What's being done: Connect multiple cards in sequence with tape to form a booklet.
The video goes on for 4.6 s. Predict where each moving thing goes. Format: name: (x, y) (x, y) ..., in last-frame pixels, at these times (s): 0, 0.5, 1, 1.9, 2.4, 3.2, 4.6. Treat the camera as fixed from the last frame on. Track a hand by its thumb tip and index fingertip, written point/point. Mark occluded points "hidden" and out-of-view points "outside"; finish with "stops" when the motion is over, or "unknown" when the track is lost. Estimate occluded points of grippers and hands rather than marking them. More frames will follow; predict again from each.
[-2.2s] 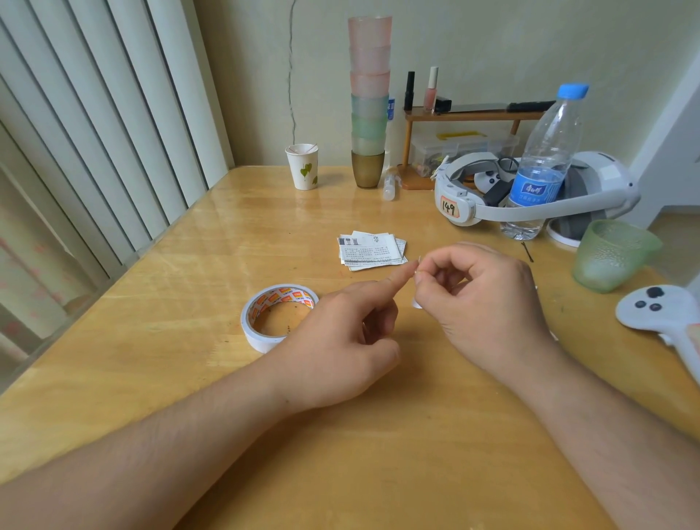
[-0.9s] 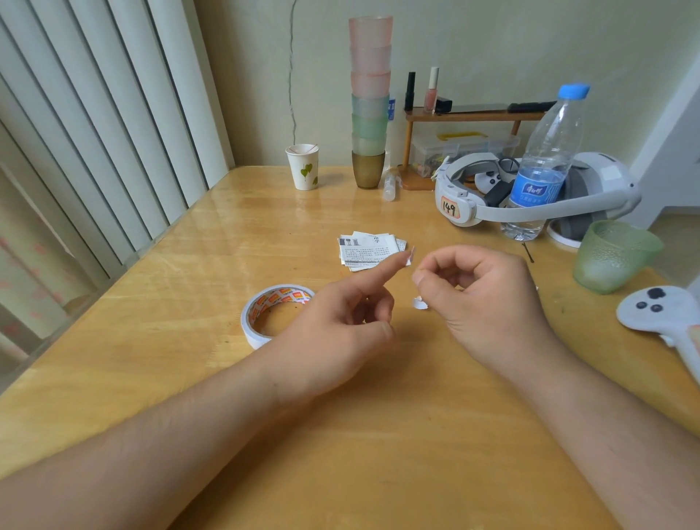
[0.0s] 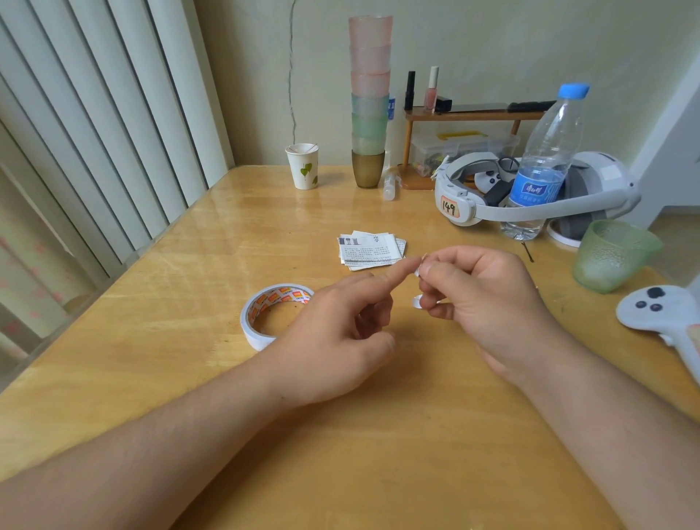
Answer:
left hand: (385, 337)/(421, 258) (393, 337)/(425, 262) (386, 327)/(421, 275) (387, 322)/(418, 279) (379, 315)/(405, 268) (382, 322)/(407, 279) (428, 301)/(446, 267)
right hand: (418, 268)/(414, 277) (418, 267)/(419, 276) (426, 278)/(425, 286) (420, 278)/(424, 288) (440, 274)/(423, 278) (423, 289)/(422, 273) (494, 291)/(503, 265)

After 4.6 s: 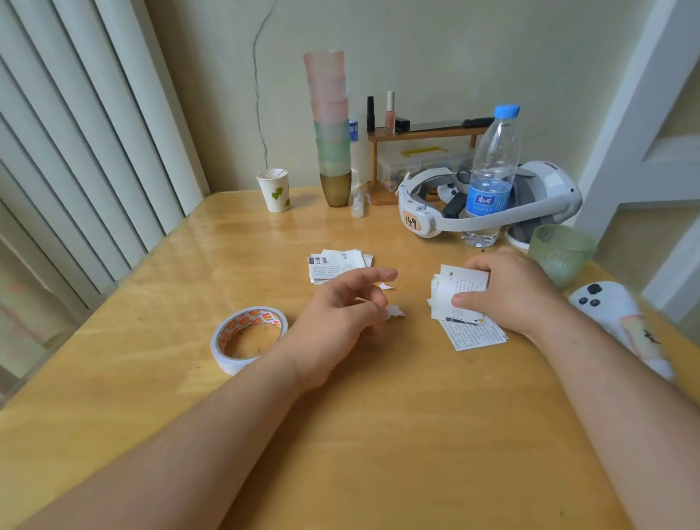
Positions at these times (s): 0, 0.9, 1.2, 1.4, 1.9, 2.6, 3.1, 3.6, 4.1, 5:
white card with printed text: (459, 295) (385, 285) (388, 289) (395, 289) (400, 290) (399, 289) (398, 297) (398, 290) (403, 284) (400, 273)
left hand: (385, 314)/(400, 280) (383, 291)/(380, 254) (376, 293)/(384, 259) (381, 303)/(392, 272) (385, 320)/(398, 285) (383, 317)/(390, 279) (380, 316)/(386, 287) (373, 308)/(386, 279) (357, 300)/(390, 264) (358, 304)/(390, 248)
right hand: (453, 298)/(460, 273) (394, 281)/(386, 275) (399, 280)/(388, 270) (402, 280)/(394, 273) (414, 278)/(398, 275) (407, 278)/(393, 273) (401, 281)/(388, 278) (403, 287)/(394, 276) (410, 272)/(405, 266) (411, 265)/(400, 246)

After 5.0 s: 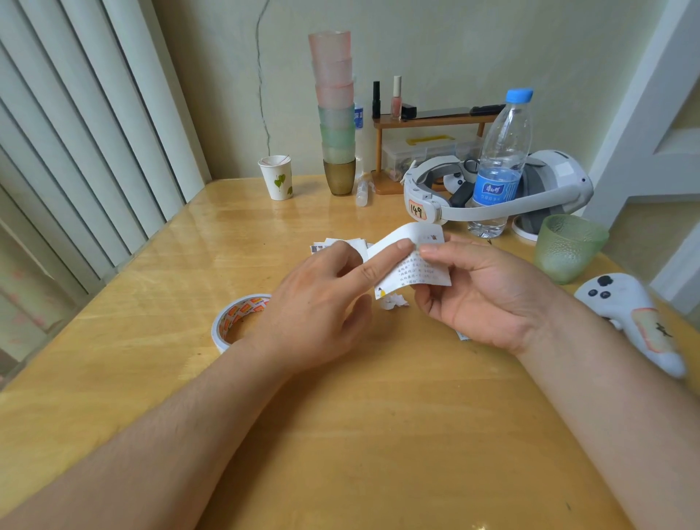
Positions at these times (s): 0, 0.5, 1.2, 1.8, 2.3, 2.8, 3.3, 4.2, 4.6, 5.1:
left hand: (362, 292)/(397, 235) (375, 311)/(404, 233) (374, 314)/(392, 228) (375, 314)/(390, 228) (376, 313)/(390, 225) (356, 246)/(360, 250) (375, 269)/(388, 272) (364, 271)/(380, 273) (364, 274)/(380, 277) (369, 277)/(385, 283)
right hand: (418, 252)/(407, 232) (423, 254)/(407, 232) (419, 256)/(405, 240) (417, 261)/(401, 243) (412, 269)/(397, 251) (420, 264)/(411, 239) (416, 267)/(418, 249) (445, 287)/(454, 279) (447, 287)/(457, 273) (454, 287)/(466, 263)

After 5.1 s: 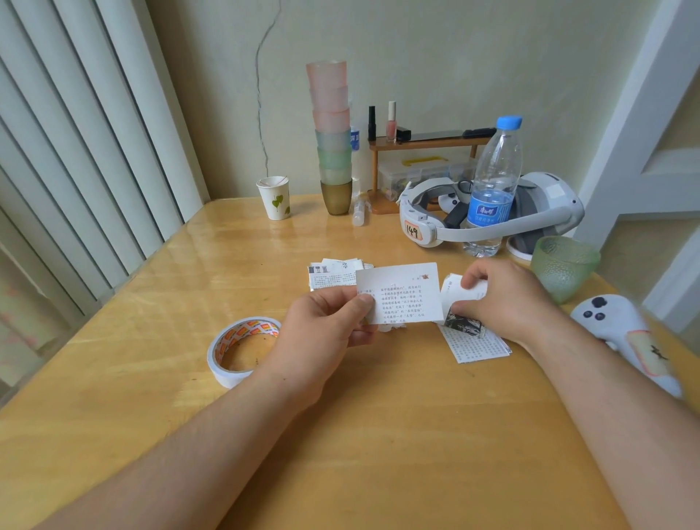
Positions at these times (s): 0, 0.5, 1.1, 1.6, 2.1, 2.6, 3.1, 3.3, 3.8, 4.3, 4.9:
white card with black-and-white picture: (464, 304) (469, 312) (468, 310) (463, 253) (453, 232) (400, 290) (404, 289) (406, 290) (404, 290) stops
left hand: (366, 300)/(381, 307) (366, 301)/(383, 305) (366, 301)/(385, 304) (359, 297)/(375, 300) (360, 300)/(369, 292) (366, 298)/(377, 287) (360, 294)/(383, 293) (352, 290)/(380, 296) (367, 298)/(385, 294) (365, 293)/(387, 317) (362, 292)/(386, 309)
right hand: (450, 308)/(462, 284) (474, 281)/(477, 282) (472, 274)/(487, 298) (493, 250)/(488, 247) (471, 241)/(472, 234) (422, 275)/(420, 280) (422, 274)/(428, 279) (424, 275)/(430, 283) (422, 275)/(428, 283) (418, 277)/(424, 284) (417, 280)/(428, 274)

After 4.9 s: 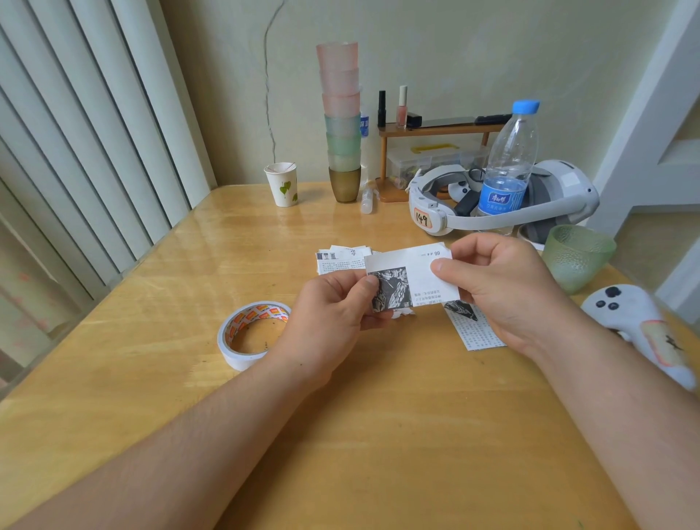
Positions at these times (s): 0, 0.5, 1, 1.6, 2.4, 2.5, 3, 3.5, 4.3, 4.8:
white card with black-and-white picture: (411, 276) (413, 275) (413, 275) (411, 278) (406, 278) (406, 278) (409, 279) (413, 286) (402, 309) (395, 290)
left hand: (372, 277)/(397, 294) (372, 276)/(394, 295) (371, 276)/(397, 289) (367, 277)/(394, 285) (378, 284)/(387, 290) (379, 284)/(386, 295) (381, 285)/(391, 291) (388, 288)/(399, 273) (393, 296)/(397, 302) (394, 283)/(382, 264)
right hand: (429, 266)/(440, 260) (437, 252)/(448, 250) (440, 251)/(437, 249) (438, 263)/(438, 256) (433, 260)/(431, 256) (434, 258)/(429, 255) (436, 253)/(436, 249) (406, 286)/(396, 271) (404, 304)/(403, 310) (398, 288)/(412, 299)

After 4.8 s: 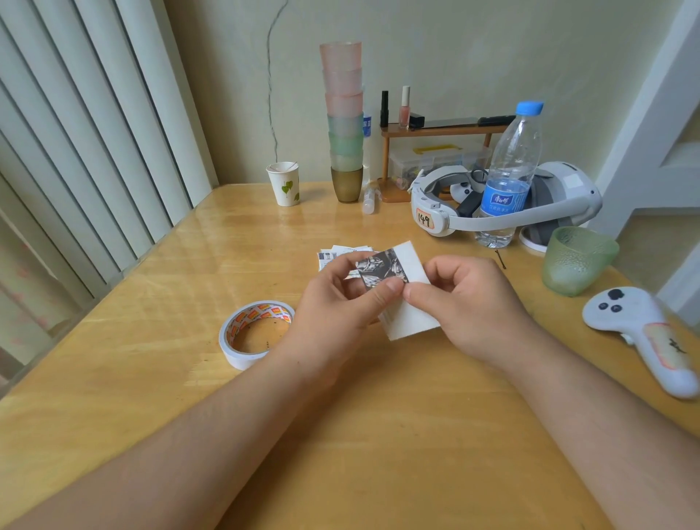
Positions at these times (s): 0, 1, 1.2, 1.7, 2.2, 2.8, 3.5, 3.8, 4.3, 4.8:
white card with black-and-white picture: (398, 291) (403, 319) (403, 310) (395, 287) (404, 303) (395, 286) (406, 295) (397, 279) (382, 265) (387, 255)
left hand: (397, 284)/(385, 264) (394, 314)/(383, 317) (400, 309)/(394, 314) (393, 284)/(405, 283) (401, 306)/(403, 296) (387, 286)/(396, 279) (400, 295)/(396, 299) (392, 285)/(404, 276) (370, 277)/(375, 254) (349, 266)/(361, 265)
right hand: (401, 288)/(414, 300) (406, 321)/(431, 331) (410, 308)/(423, 321) (403, 289)/(398, 286) (404, 312)/(414, 318) (389, 307)/(400, 306) (413, 294)/(440, 311) (399, 281)/(392, 276) (407, 275)/(405, 263) (418, 262)/(421, 262)

